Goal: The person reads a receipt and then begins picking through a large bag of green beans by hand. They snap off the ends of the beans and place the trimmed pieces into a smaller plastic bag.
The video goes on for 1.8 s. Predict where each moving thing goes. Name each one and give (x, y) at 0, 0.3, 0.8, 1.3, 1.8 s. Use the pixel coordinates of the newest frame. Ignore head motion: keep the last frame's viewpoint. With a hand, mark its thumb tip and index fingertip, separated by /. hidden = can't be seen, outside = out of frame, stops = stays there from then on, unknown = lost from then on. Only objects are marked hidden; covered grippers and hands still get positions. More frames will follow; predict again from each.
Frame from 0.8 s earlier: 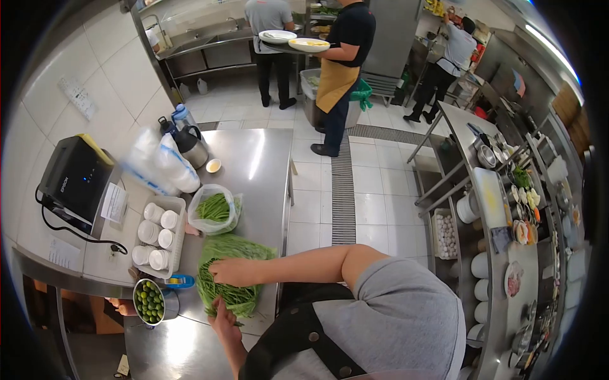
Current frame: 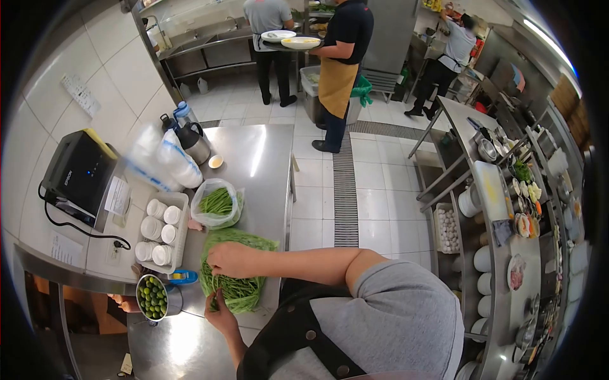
bunch of green beans: (215, 304) (212, 305) (224, 311) (197, 319) (193, 317)
single green bean: (213, 280) (203, 280) (196, 296) (190, 309) hidden
left hand: (219, 292)/(218, 290) (212, 292)/(211, 288) (224, 298)/(228, 295) (198, 303)/(202, 305) (197, 302)/(199, 302)
right hand: (217, 274)/(218, 267) (202, 270)/(203, 271) (192, 222)/(194, 222) (222, 301)/(221, 299) (216, 310)/(217, 303)

